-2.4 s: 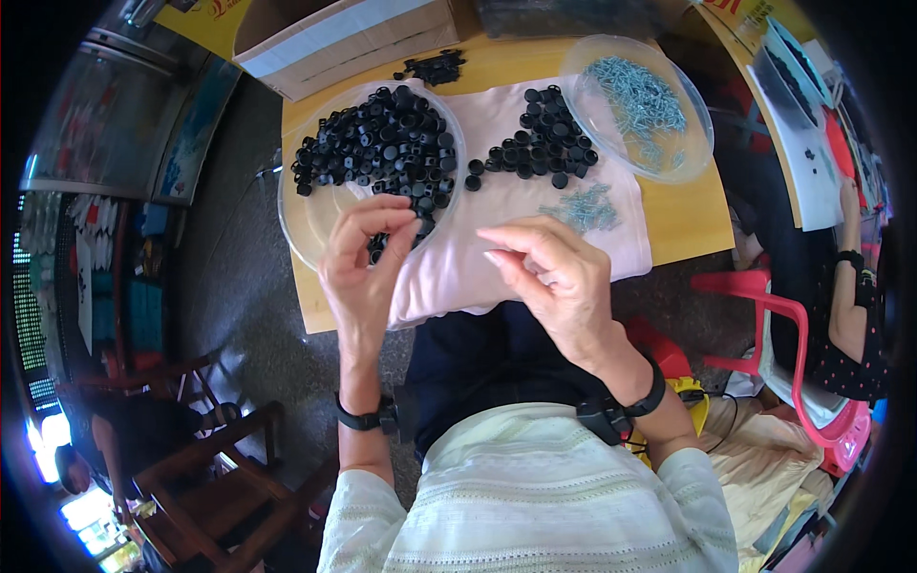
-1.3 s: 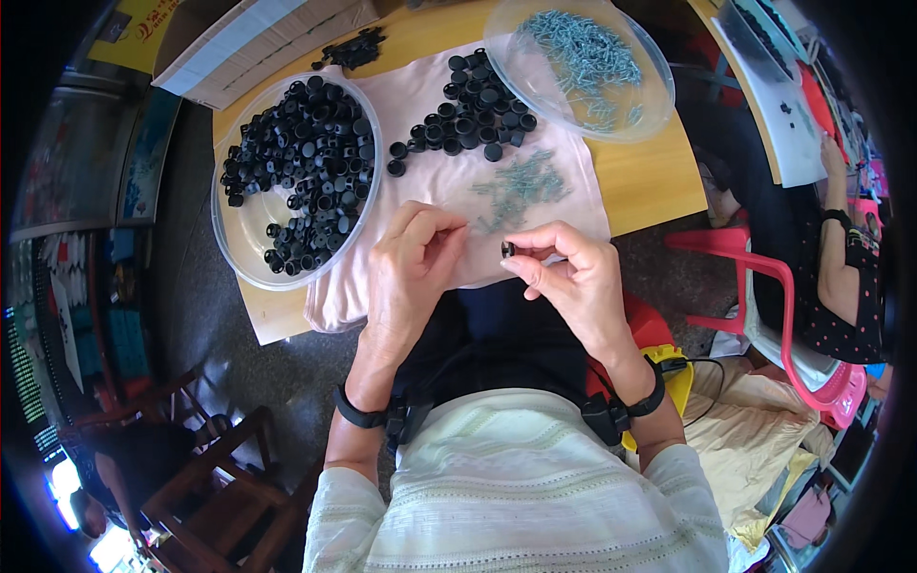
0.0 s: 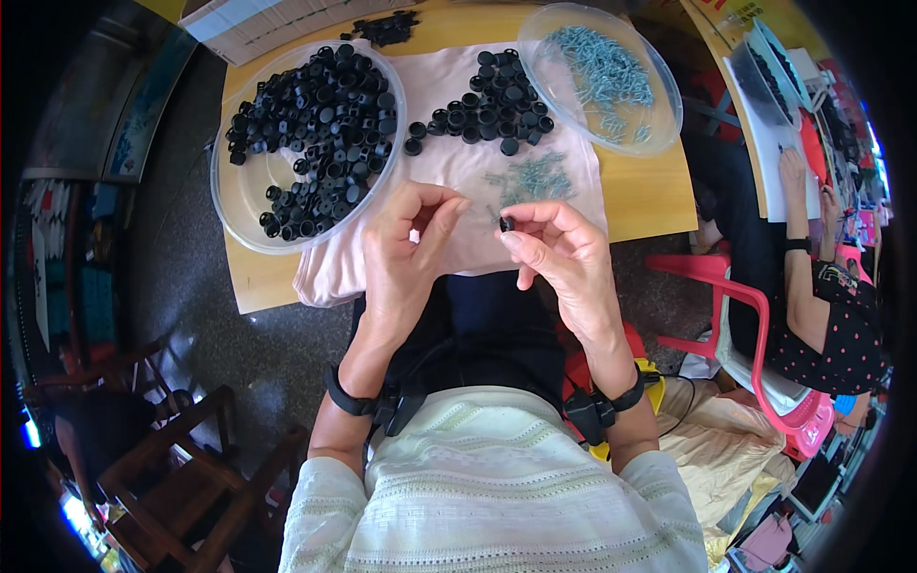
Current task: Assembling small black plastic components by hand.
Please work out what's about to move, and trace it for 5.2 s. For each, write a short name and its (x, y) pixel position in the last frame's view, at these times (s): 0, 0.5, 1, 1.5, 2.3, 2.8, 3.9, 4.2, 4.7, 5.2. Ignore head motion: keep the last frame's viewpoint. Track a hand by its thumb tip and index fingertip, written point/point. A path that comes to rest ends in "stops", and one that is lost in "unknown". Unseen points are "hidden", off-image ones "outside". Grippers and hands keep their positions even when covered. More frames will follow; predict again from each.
black plastic insert with centre hole: (506, 223) (506, 213) (505, 219) (500, 235) (532, 231) (522, 246) (525, 268) (521, 260) (536, 252) (506, 268)
round black plastic cap: (413, 146) (413, 146) (413, 146) (413, 146) (411, 146) (456, 208) (490, 283) (489, 271) (492, 270) (484, 267)
small metal nail: (468, 202) (489, 210) (491, 219) (502, 226) (518, 237) (509, 254) (509, 274) (506, 266) (524, 259) (493, 267)
left hand: (457, 206)/(451, 204) (472, 213)/(473, 204) (481, 233)/(471, 212) (481, 243)/(480, 227) (428, 189)/(411, 162) (446, 228)/(446, 215) (478, 297)/(478, 261) (477, 285)/(474, 244) (480, 283)/(478, 246) (462, 279)/(466, 244)
right hand: (512, 238)/(506, 217) (526, 221)/(505, 208) (525, 222)/(505, 219) (512, 243)/(491, 230) (539, 239)/(526, 219) (535, 251)/(518, 233) (538, 286)/(525, 251) (533, 277)/(521, 240) (555, 263)/(527, 236) (515, 285)/(521, 250)

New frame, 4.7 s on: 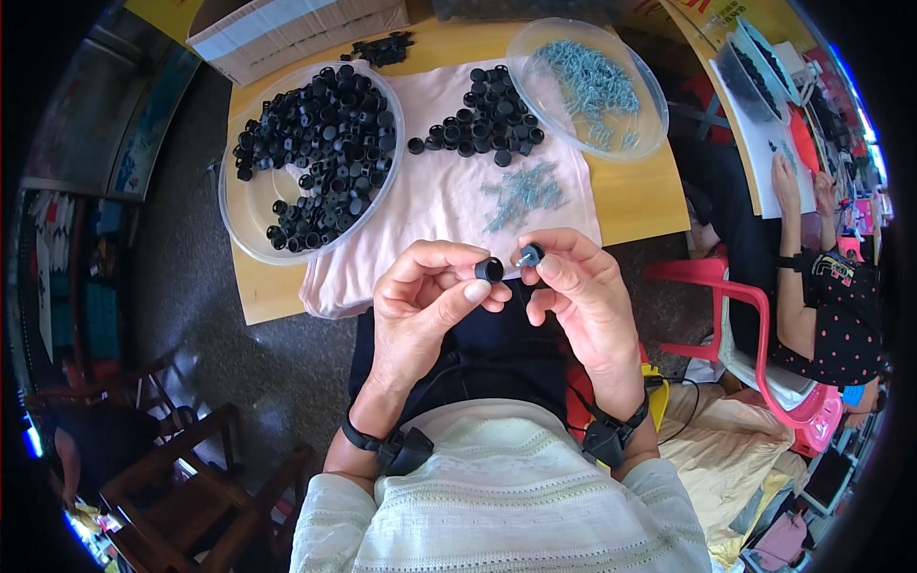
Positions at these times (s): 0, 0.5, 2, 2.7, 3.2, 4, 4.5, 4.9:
black plastic insert with centre hole: (532, 255) (503, 270) (511, 260) (509, 249) (490, 206) hidden hidden hidden
round black plastic cap: (489, 269) (479, 268) (505, 263) (506, 254) (479, 208) hidden hidden hidden
small metal nail: (520, 262) (490, 269) hidden hidden hidden hidden hidden hidden
black plastic insert with centre hole: hidden hidden hidden hidden hidden (306, 168) (417, 216) (531, 273)
left hand: (479, 286)/(477, 251) (462, 283)/(465, 251) (501, 287)/(492, 260) (501, 272)/(491, 251) (469, 234)/(467, 213) (312, 170)/(305, 160) (467, 288)/(476, 260) (470, 252)/(478, 228)
right hand: (550, 264)/(523, 241) (512, 286)/(516, 252) (517, 286)/(523, 245) (515, 269)/(524, 241) (500, 214)/(494, 186) (481, 86)/(476, 47) (496, 272)/(477, 257) (537, 285)/(535, 267)

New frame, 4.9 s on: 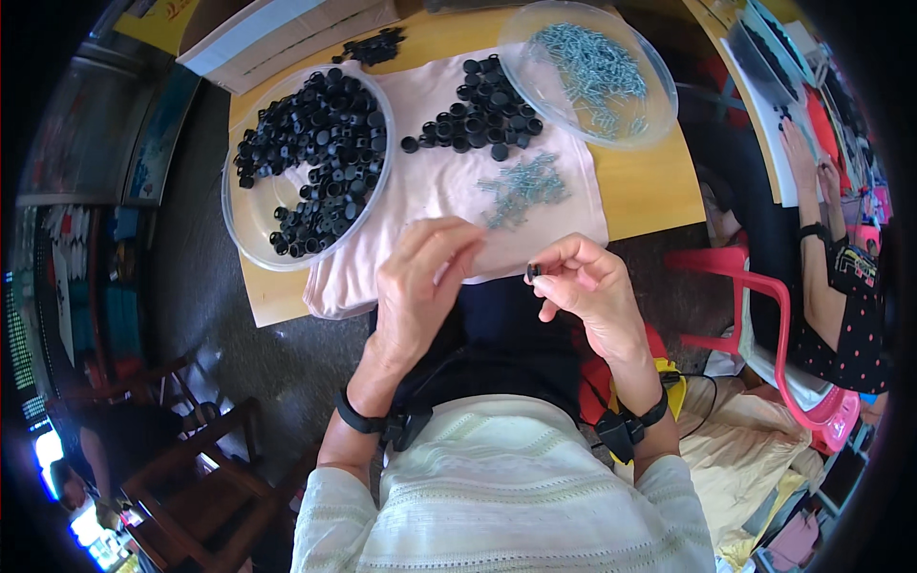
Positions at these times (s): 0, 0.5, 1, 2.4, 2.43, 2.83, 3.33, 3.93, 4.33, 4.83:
black plastic insert with centre hole: (532, 272) (525, 257) (492, 236) (466, 244) (472, 237) (494, 223) (489, 232) (483, 245) (485, 242) (495, 247)
small metal nail: hidden hidden hidden (449, 214) (449, 217) (460, 230) (476, 239) hidden hidden hidden
left hand: (469, 251)/(476, 227) (466, 199)/(465, 187) (454, 210)/(453, 199) (429, 208)/(428, 199) (428, 208)/(428, 199) (455, 239)/(451, 219) (463, 253)/(466, 236) (460, 265)/(470, 247) (466, 258)/(461, 243) (472, 261)/(469, 248)
right hand: (538, 284)/(536, 266) (529, 270)/(525, 253) (502, 246)/(503, 227) (475, 263)/(471, 236) (480, 257)/(476, 231) (512, 227)/(492, 217) (508, 234)/(488, 226) (497, 252)/(486, 242) (499, 252)/(487, 235) (502, 260)/(495, 240)

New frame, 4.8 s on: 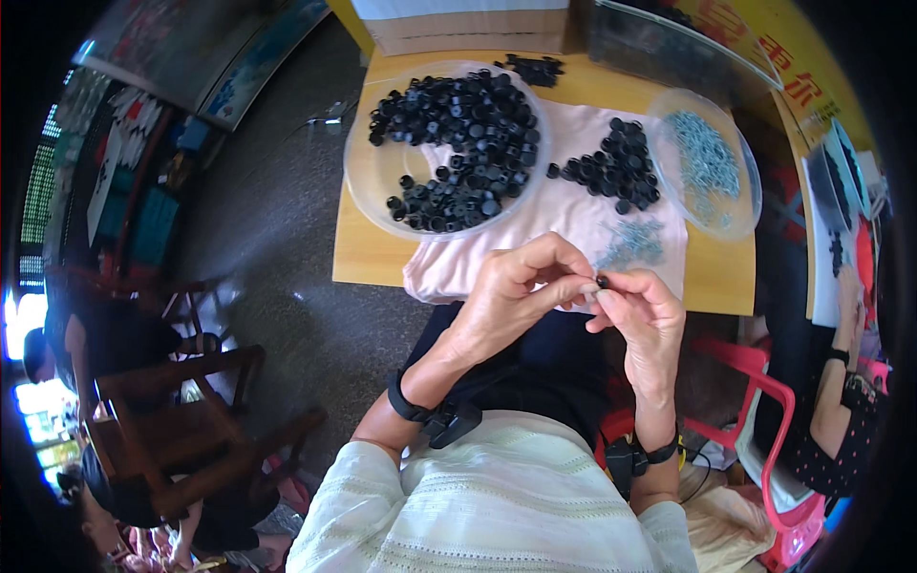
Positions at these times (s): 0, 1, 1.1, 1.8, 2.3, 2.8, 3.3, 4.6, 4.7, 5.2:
black plastic insert with centre hole: (602, 282) (575, 265) (573, 265) (618, 301) (617, 318) (602, 338) (601, 300) (585, 289) (590, 286) (600, 282)
small metal nail: hidden (562, 265) (560, 264) (603, 299) (603, 317) (591, 335) hidden hidden hidden hidden
round black plastic cap: hidden (462, 191) (469, 198) (578, 292) (583, 310) (581, 322) (570, 298) (578, 292) (583, 289) (594, 285)
left hand: (585, 287)/(584, 276) (446, 196)/(455, 173) (457, 206)/(469, 179) (570, 312)/(578, 280) (569, 324)/(577, 294) (564, 335)/(572, 302) (551, 307)/(562, 277) (564, 307)/(573, 283) (568, 306)/(574, 282) (582, 301)/(583, 280)
right hand: (604, 294)/(603, 276) (575, 280)/(577, 258) (573, 281)/(574, 259) (619, 318)/(620, 294) (619, 335)/(619, 305) (603, 357)/(614, 329) (603, 319)/(613, 292) (596, 309)/(606, 286) (600, 307)/(613, 281) (602, 309)/(619, 276)

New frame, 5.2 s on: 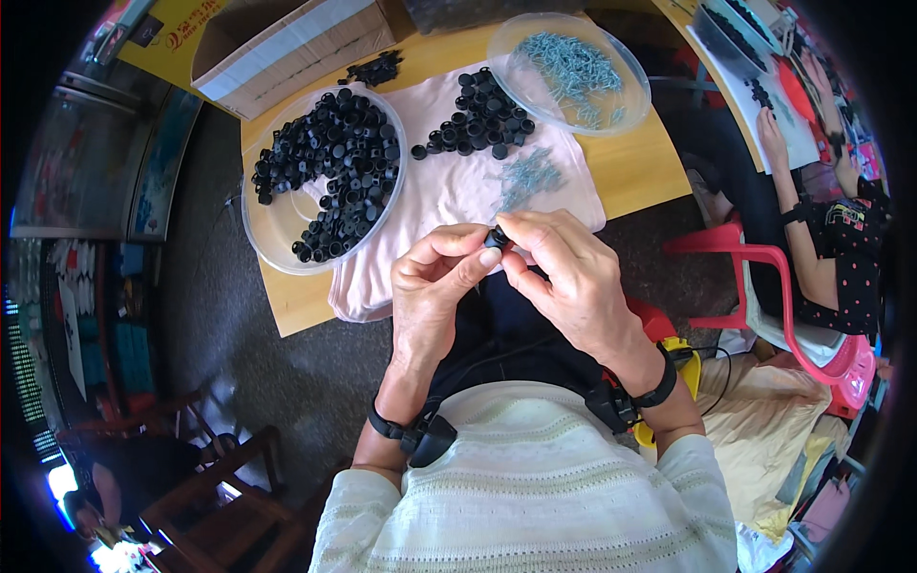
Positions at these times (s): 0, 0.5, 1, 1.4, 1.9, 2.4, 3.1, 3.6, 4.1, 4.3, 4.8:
black plastic insert with centre hole: (499, 233) (501, 251) (472, 219) outside hidden hidden hidden hidden hidden hidden hidden
round black plastic cap: (494, 239) (498, 254) (468, 223) outside hidden hidden hidden hidden hidden hidden hidden
left hand: (491, 259)/(482, 240) (498, 272)/(488, 257) (462, 247)/(451, 222) (301, 229)/(295, 218) (335, 221)/(327, 200) (283, 199)/(274, 163) (364, 208)/(356, 175) (337, 210)/(336, 178) (301, 204)/(291, 182) (308, 208)/(300, 190) (360, 219)/(353, 189)
right hand: (515, 258)/(508, 219) (517, 266)/(510, 234) (482, 233)/(472, 203) outside (471, 54)/(455, 23) (396, 199)/(401, 164) (388, 181)/(374, 157) (396, 178)/(381, 157) (425, 190)/(414, 171) (431, 195)/(425, 175) (442, 216)/(438, 198)

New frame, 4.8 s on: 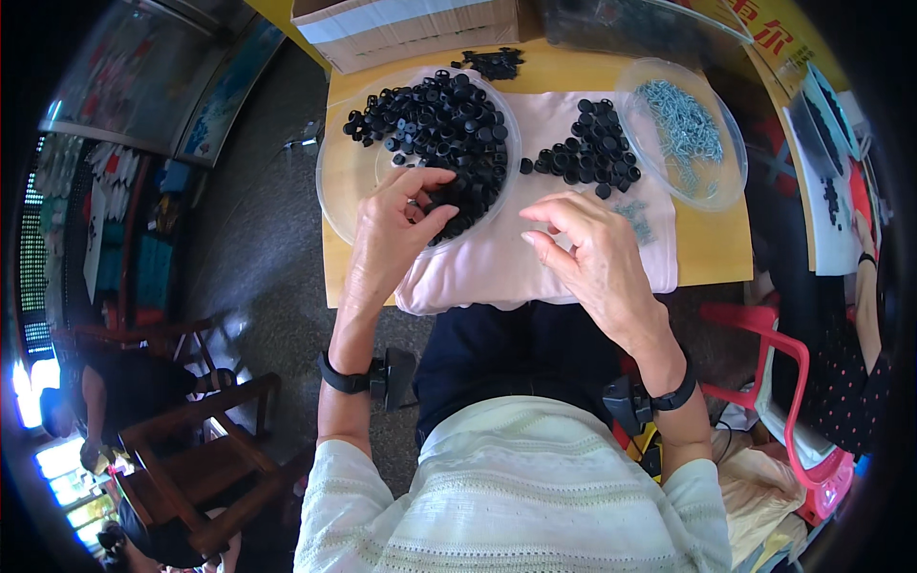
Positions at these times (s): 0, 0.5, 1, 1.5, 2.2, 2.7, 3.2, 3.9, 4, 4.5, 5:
black plastic insert with centre hole: hidden hidden hidden (471, 220) (595, 280) (617, 267) (612, 275) (591, 288) (598, 289) (599, 266) (589, 271)
small metal nail: hidden hidden hidden hidden hidden hidden (597, 279) (592, 272) (591, 271) (587, 267) (578, 272)
left hand: (446, 213)/(447, 181) (445, 214)/(444, 179) (444, 210)/(449, 174) (470, 237)/(452, 186) (566, 270)/(560, 247) (538, 268)/(537, 256) (584, 290)/(586, 272) (569, 307)/(585, 294) (580, 312)/(593, 298) (483, 227)/(474, 193) (468, 202)/(456, 180)

